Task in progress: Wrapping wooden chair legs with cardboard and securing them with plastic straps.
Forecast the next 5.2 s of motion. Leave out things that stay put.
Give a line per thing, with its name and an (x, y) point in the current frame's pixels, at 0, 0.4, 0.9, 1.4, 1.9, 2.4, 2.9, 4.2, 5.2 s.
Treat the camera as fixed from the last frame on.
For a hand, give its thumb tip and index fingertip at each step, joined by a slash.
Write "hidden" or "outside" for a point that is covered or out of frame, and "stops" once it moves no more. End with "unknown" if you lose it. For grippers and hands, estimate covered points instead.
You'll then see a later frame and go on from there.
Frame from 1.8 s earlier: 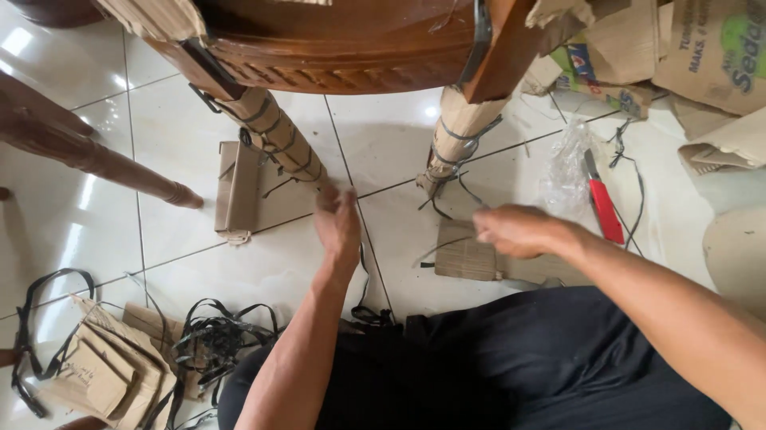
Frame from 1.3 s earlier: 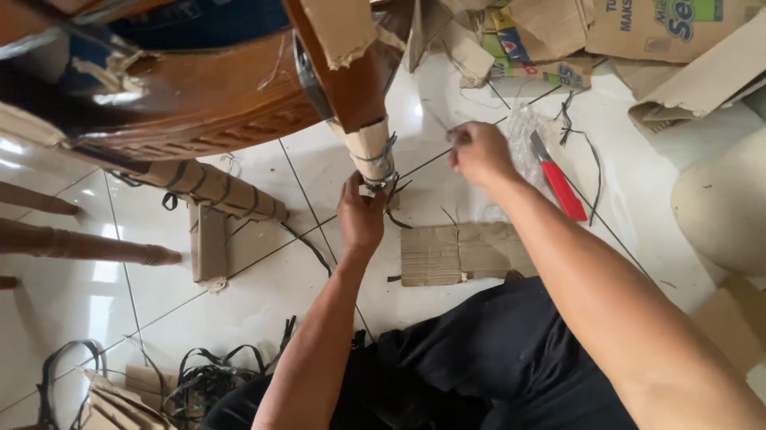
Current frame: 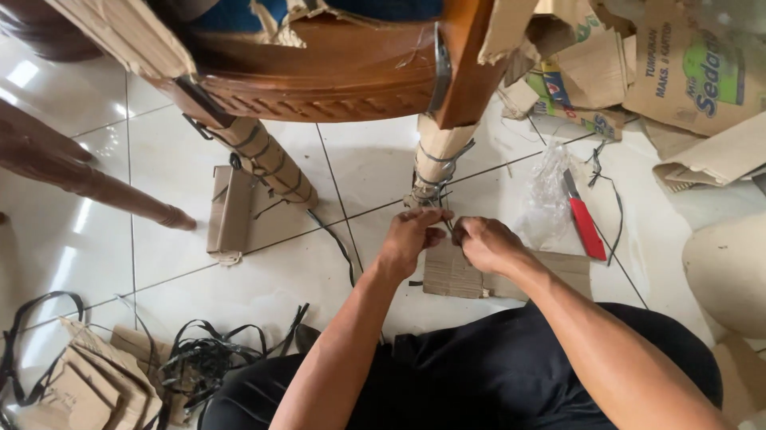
short thin plastic strap: (440, 215) (438, 216) (441, 205) (434, 213) (439, 205) (428, 200) (429, 199) (435, 195) (445, 207)
left hand: (437, 212)/(446, 215) (438, 200)/(445, 204) (436, 200)/(442, 208) (429, 207)/(433, 211) (431, 209)/(436, 213) (429, 209)/(432, 214) (423, 203)/(417, 194) (405, 184)/(412, 198) (425, 202)/(420, 207)
right hand: (466, 235)/(458, 245) (447, 244)/(449, 255) (457, 207)/(459, 212) (447, 233)/(443, 242) (452, 203)/(448, 200) (453, 207)/(432, 199) (455, 204)/(440, 200) (457, 196)/(456, 207) (466, 203)/(478, 219)

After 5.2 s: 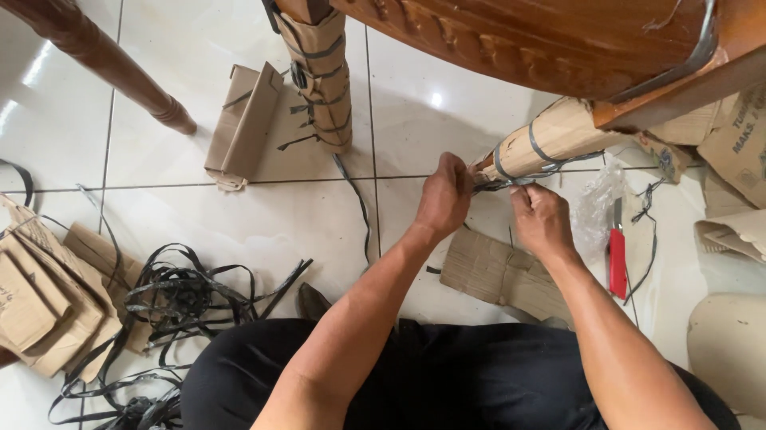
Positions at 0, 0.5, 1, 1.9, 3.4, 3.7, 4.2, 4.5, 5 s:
short thin plastic strap: (491, 185) (493, 190) (488, 181) (492, 181) (487, 183) (490, 181) (488, 174) (494, 173) (511, 170)
left hand: (474, 171)/(463, 174) (476, 189)/(472, 188) (480, 181)/(478, 194) (480, 185)/(478, 189) (484, 196)/(465, 169) (485, 197)/(468, 171) (472, 195)/(457, 178) (468, 185)/(471, 186) (471, 140)/(469, 149)
right hand: (516, 190)/(518, 211) (508, 205)/(503, 201) (510, 198)/(504, 192) (511, 196)/(501, 183) (490, 191)/(489, 185) (497, 185)/(495, 184) (510, 174)/(504, 180) (521, 171)/(514, 176) (533, 172)/(531, 173)

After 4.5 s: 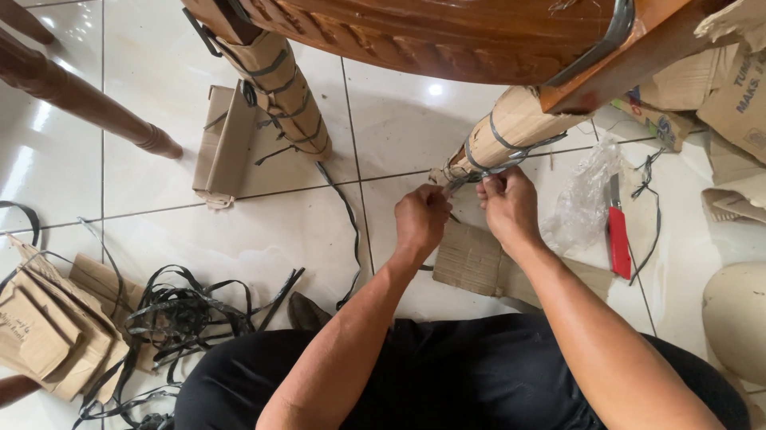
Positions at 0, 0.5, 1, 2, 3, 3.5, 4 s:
cardboard-wrapped wooden chair: (425, 43) (425, 43) (425, 43) outside outside outside outside
short thin plastic strap: (464, 180) (478, 176) (475, 144) (475, 144) hidden hidden hidden
left hand: (444, 195)/(447, 195) (438, 152)/(437, 160) (395, 110)/(380, 115) outside outside outside outside
right hand: (489, 176)/(484, 181) (501, 176)/(499, 177) (581, 97)/(568, 78) outside (521, 16)/outside (435, 113)/(404, 89) outside

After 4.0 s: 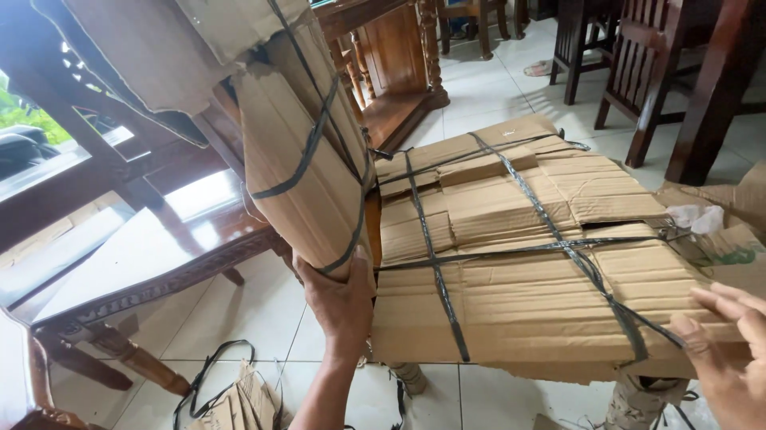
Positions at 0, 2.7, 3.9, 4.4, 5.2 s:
cardboard-wrapped wooden chair: (401, 221) (555, 292) stops
left hand: (360, 257)/(309, 238) outside outside unknown
right hand: (676, 325)/(704, 299) outside outside unknown

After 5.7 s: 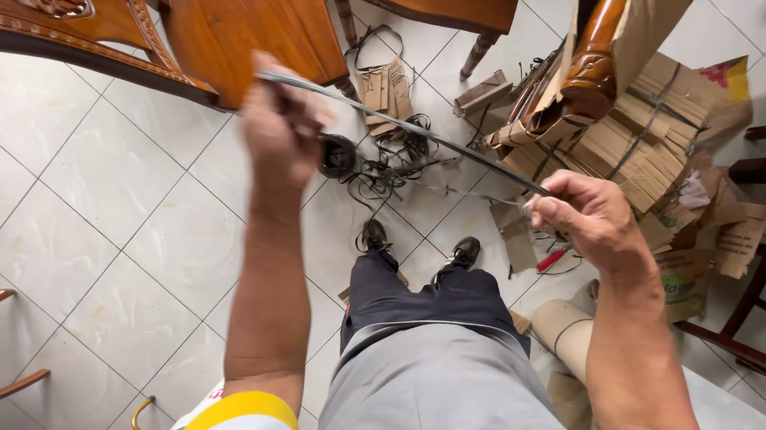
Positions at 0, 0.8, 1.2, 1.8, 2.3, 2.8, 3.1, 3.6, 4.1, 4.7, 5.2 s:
long black plastic strap: (407, 127) (440, 179) (438, 220) stops
tangled bundle of black plastic strap: (413, 141) (413, 141) (413, 141) (413, 141) (431, 138) (480, 133) (470, 157) (496, 174) (487, 169) (509, 143) (502, 161)
left hand: (258, 65)/(286, 93) (370, 213)/(365, 207) (409, 285)/(392, 275) (406, 310)/(393, 302) (408, 255)/(390, 236) (474, 149)/(476, 141) (459, 106)/(481, 106) (483, 111)/(511, 133) (425, 112)/(472, 120) (470, 112)/(503, 139) (511, 169)/(503, 146)
right hand: (544, 207)/(538, 202) (464, 208)/(459, 210) (438, 201)/(436, 203) (475, 118)/(477, 117) (462, 178)/(455, 172) (600, 137)/(587, 112) (601, 135)/(576, 96) (533, 150)/(531, 151) (512, 177)/(511, 131) (544, 135)/(538, 130) (511, 170)/(505, 151)

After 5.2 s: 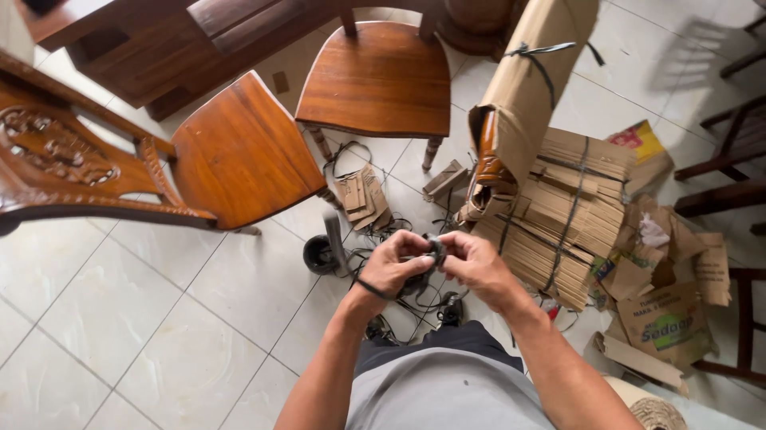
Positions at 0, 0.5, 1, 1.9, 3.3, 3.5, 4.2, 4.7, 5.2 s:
tangled bundle of black plastic strap: (431, 253) (419, 249) (419, 231) (398, 236) (434, 254) (430, 254) (419, 236) (409, 241) (411, 238)
left hand: (433, 260)/(427, 244) (417, 245)/(412, 231) (406, 218)/(412, 210) (380, 218)/(383, 224) (412, 217)/(421, 225) (418, 220)/(411, 215) (391, 212)/(390, 210) (400, 219)/(397, 208) (382, 229)/(383, 220)
right hand: (436, 260)/(430, 246) (445, 255)/(446, 250) (470, 246)/(471, 240) (551, 240)/(525, 188) (444, 274)/(443, 241) (457, 257)/(455, 252) (458, 241)/(448, 231) (421, 244)/(416, 231) (512, 193)/(490, 199)

